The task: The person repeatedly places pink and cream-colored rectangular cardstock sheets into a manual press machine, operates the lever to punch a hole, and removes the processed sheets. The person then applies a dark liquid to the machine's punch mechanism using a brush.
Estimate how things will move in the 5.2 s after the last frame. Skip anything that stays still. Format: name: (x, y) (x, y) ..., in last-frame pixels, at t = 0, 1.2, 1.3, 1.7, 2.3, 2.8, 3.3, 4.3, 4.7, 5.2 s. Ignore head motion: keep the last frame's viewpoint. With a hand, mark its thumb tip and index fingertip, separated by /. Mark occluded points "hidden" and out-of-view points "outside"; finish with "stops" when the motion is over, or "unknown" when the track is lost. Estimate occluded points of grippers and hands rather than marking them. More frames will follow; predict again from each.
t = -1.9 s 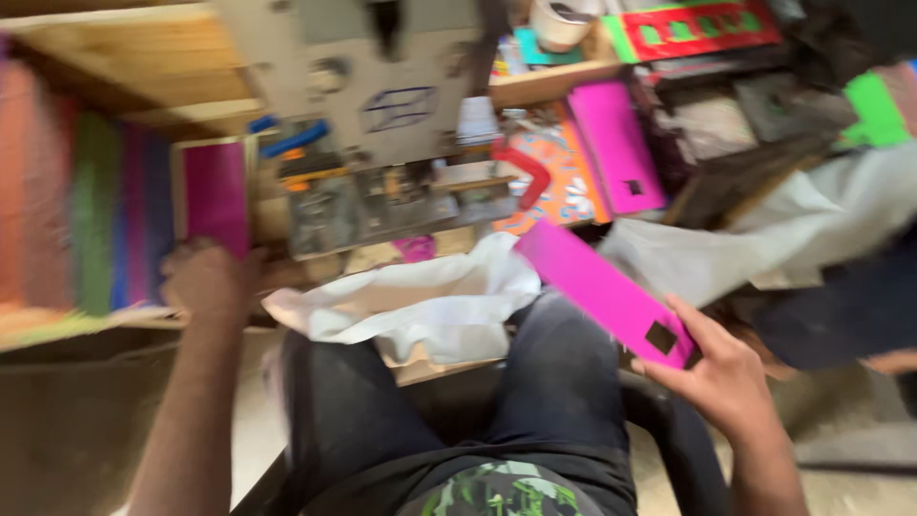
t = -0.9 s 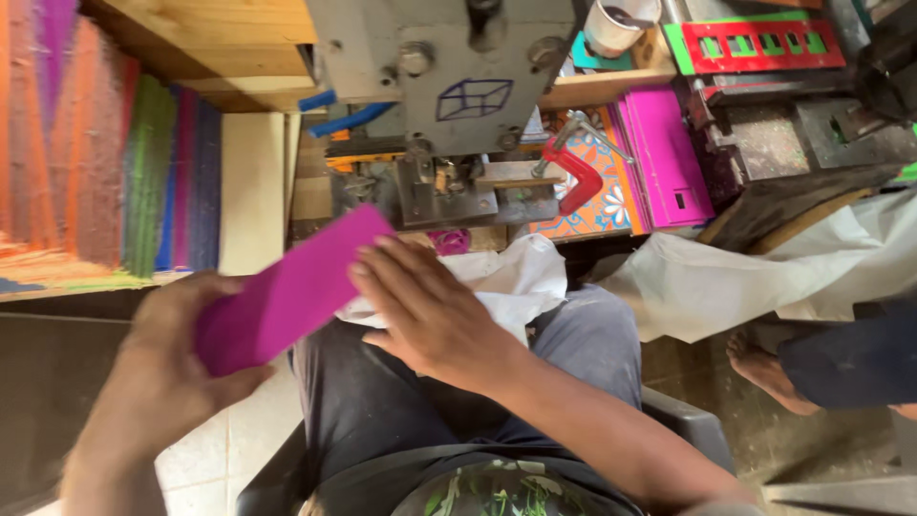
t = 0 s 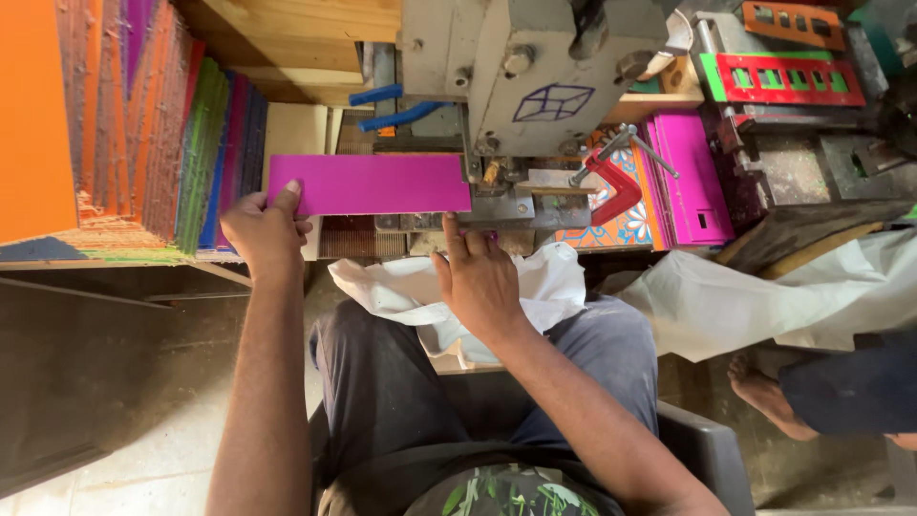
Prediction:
pink cardstock sheet: (370, 185) (424, 184) (424, 184) (426, 183) (426, 183) (424, 183) (422, 188) (725, 317) (725, 211) (715, 168)
cream cardstock sheet: (292, 136) (292, 136) (292, 136) (292, 136) (292, 136) (292, 136) (292, 136) (292, 136) (292, 136) (315, 181)
left hand: (296, 183)/(296, 199) (353, 179)/(358, 195) (352, 179)/(357, 194) (355, 179)/(360, 195) (342, 180)/(349, 194) (355, 184)/(360, 191) (352, 190)/(355, 195) (339, 228)/(300, 212) (323, 250)/(260, 220) (332, 250)/(268, 228)
right hand: (433, 261)/(447, 214) (480, 268)/(504, 210) (480, 268)/(504, 210) (480, 270)/(504, 211) (479, 271)/(504, 210) (474, 272)/(506, 207) (474, 282)/(498, 216) (736, 388)/(774, 337) (710, 265)/(753, 248) (681, 215)/(707, 200)

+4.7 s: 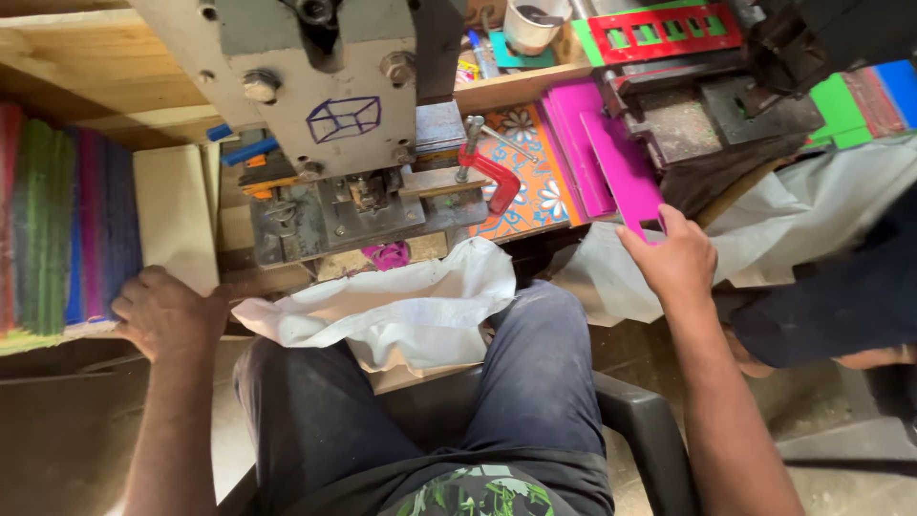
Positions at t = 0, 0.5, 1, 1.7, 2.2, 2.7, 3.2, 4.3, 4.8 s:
pink cardstock sheet: (625, 175) (602, 134) (565, 149) stops
cream cardstock sheet: (176, 222) (183, 229) (146, 272) (224, 263) (234, 224) (242, 223) (244, 220) (243, 219) (289, 208)
left hand: (229, 293)/(149, 277) (226, 294)/(151, 285) (104, 350)/(151, 333) (135, 311)/(150, 324) (145, 235)/(150, 251) (133, 248)/(143, 250) (155, 274)/(146, 245) (153, 271)/(140, 262) (201, 258)/(191, 250)
right hand: (622, 231)/(660, 206) (582, 187)/(604, 167) (385, 317)/(383, 269) (250, 275)/(224, 242) (318, 277)/(317, 234) (325, 285)/(330, 233) (323, 287)/(331, 229) (332, 288)/(336, 227) (373, 278)/(379, 215)

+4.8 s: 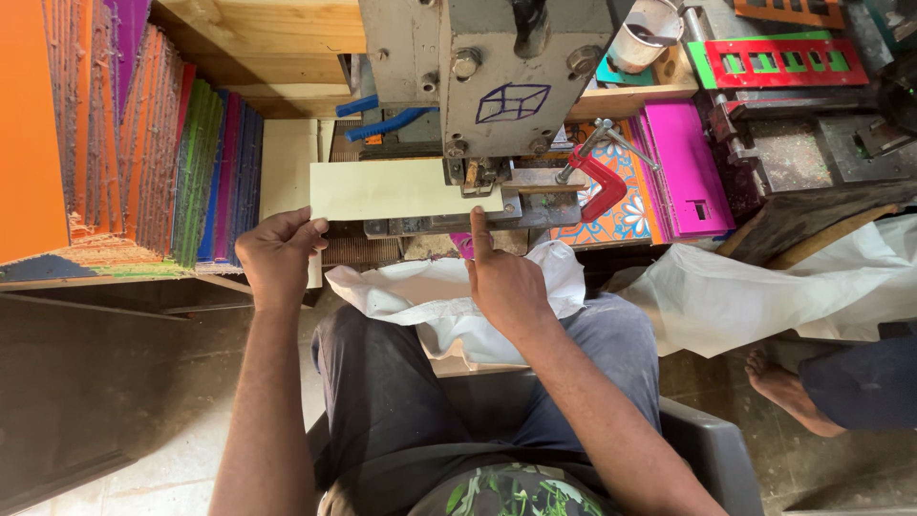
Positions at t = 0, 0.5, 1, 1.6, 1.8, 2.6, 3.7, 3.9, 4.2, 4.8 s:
cream cardstock sheet: (405, 188) (408, 189) (409, 188) (409, 189) (409, 189) (410, 190) (408, 306) (562, 327) (732, 288) (700, 158)
cream cardstock sheet: (288, 179) (288, 179) (288, 179) (288, 179) (288, 179) (288, 179) (288, 179) (288, 179) (288, 179) (366, 181)
left hand: (320, 221)/(313, 212) (324, 221)/(316, 213) (324, 221)/(316, 213) (324, 221)/(314, 213) (325, 221)/(315, 212) (333, 197)/(346, 210) (324, 318)/(332, 315) (335, 238)/(295, 232) (331, 239)/(277, 219) (294, 290)/(227, 260)
right hand: (467, 265)/(485, 207) (467, 265)/(488, 207) (468, 265)/(488, 208) (469, 266)/(488, 207) (469, 267)/(489, 208) (470, 265)/(489, 207) (488, 359)/(489, 278) (618, 398)/(623, 323) (731, 362)/(779, 326) (663, 208)/(712, 190)

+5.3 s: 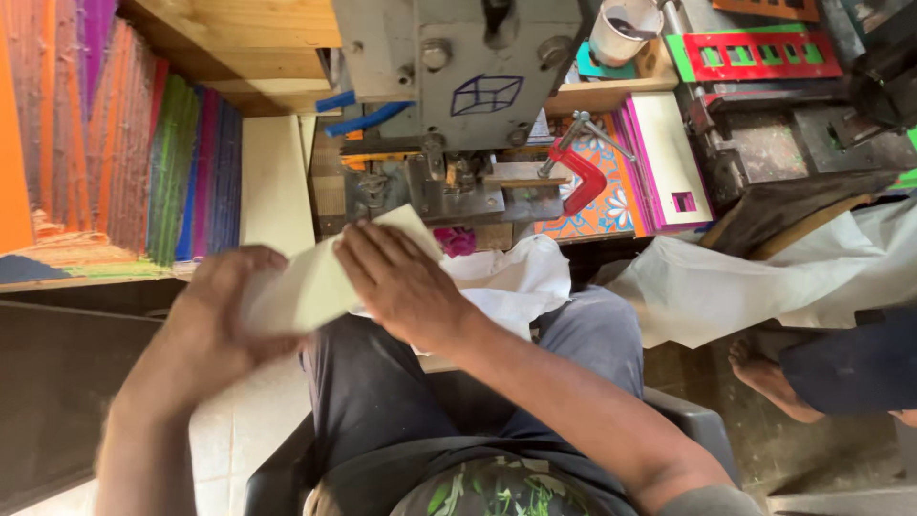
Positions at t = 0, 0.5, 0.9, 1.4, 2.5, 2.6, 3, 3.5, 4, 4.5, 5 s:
cream cardstock sheet: (341, 272) (330, 196) (354, 191) (389, 186) (390, 186) (384, 184) (386, 186) (382, 185) (379, 190) (340, 256) (580, 316)
left hand: (299, 343)/(267, 261) (259, 198)/(262, 217) (277, 184)/(281, 202) (309, 176)/(307, 193) (313, 175)/(295, 190) (308, 177)/(297, 196) (307, 176)/(305, 199) (304, 177)/(308, 193) (299, 183)/(301, 204) (247, 247)/(253, 264) (308, 235)/(273, 228)
right hand: (365, 289)/(342, 240) (354, 237)/(362, 188) (431, 252)/(431, 202) (455, 271)/(468, 206) (452, 278)/(471, 213) (452, 277)/(469, 213) (449, 281)/(468, 215) (444, 282)/(466, 213) (439, 291)/(460, 223) (455, 321)/(492, 239) (635, 394)/(658, 315)

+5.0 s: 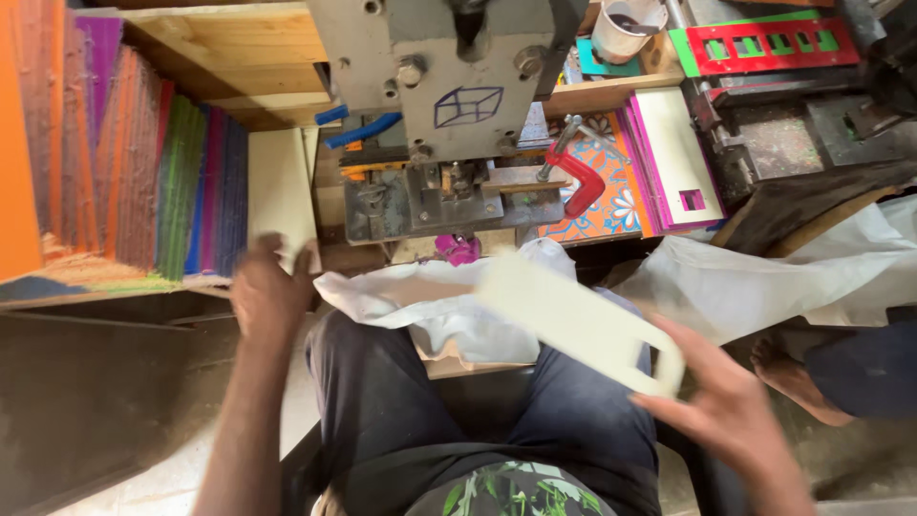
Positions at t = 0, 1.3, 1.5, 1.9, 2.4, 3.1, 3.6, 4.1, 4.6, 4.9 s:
cream cardstock sheet: (579, 322) (669, 158) stops
cream cardstock sheet: (281, 193) (281, 193) (263, 199) (264, 195) (178, 234) (252, 272) (292, 223) (284, 231) (292, 225) (303, 208)
bunch of pink scraps: (457, 249) (457, 249) (457, 249) (447, 249) (442, 275) hidden hidden (431, 329) stops
left hand: (312, 248)/(279, 242) (308, 256)/(260, 243) (296, 260)/(276, 258) (288, 266)/(267, 233) (155, 328)/(156, 310) (211, 291)/(200, 296) (241, 237)/(244, 240) (235, 243)/(242, 241) (251, 234)/(258, 233) (262, 216)/(262, 220)
right hand: (640, 401)/(662, 319) (465, 313)/(471, 282) (456, 280)/(456, 260) (452, 289)/(450, 250) (452, 296)/(461, 270) (357, 259)/(338, 223) (440, 304)/(444, 276) (436, 324)/(429, 293) (401, 293)/(407, 232) (412, 265)/(421, 206)

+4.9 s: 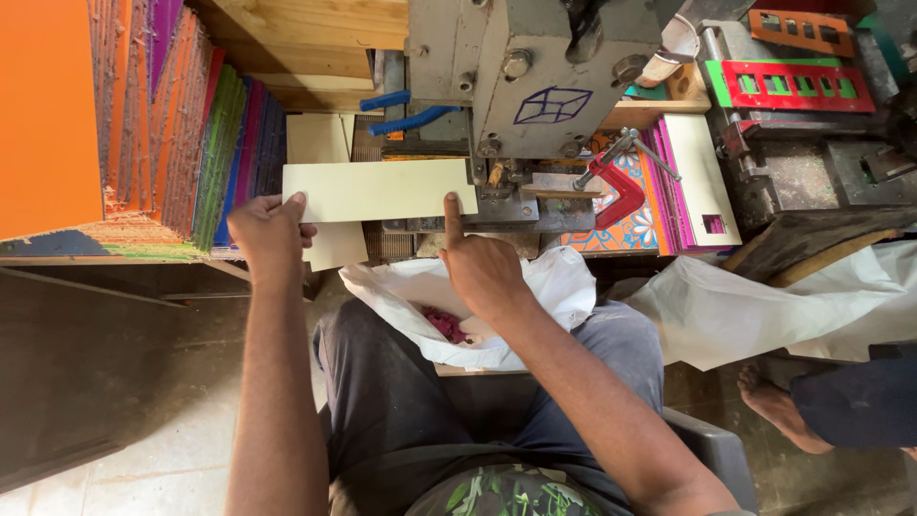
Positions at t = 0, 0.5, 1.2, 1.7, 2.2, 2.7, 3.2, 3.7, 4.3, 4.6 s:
cream cardstock sheet: (380, 191) (423, 190) (426, 189) (427, 189) (426, 188) (427, 188) (420, 200) (404, 289) (736, 275) (705, 176)
cream cardstock sheet: (317, 143) (317, 143) (317, 143) (317, 143) (317, 143) (317, 143) (317, 143) (317, 143) (317, 143) (341, 174)
left hand: (300, 198)/(298, 202) (345, 188)/(340, 197) (345, 188)/(340, 193) (346, 187)/(343, 193) (353, 192)/(357, 203) (367, 193)/(362, 200) (357, 203)/(355, 210) (334, 288)/(339, 286) (363, 235)/(302, 210) (358, 240)/(301, 206)
right hand: (443, 260)/(458, 203) (472, 279)/(487, 211) (470, 276)/(489, 207) (470, 276)/(489, 208) (468, 276)/(487, 206) (465, 274)/(488, 205) (465, 288)/(481, 222) (469, 357)/(483, 268) (725, 332)/(763, 305) (680, 226)/(729, 209)

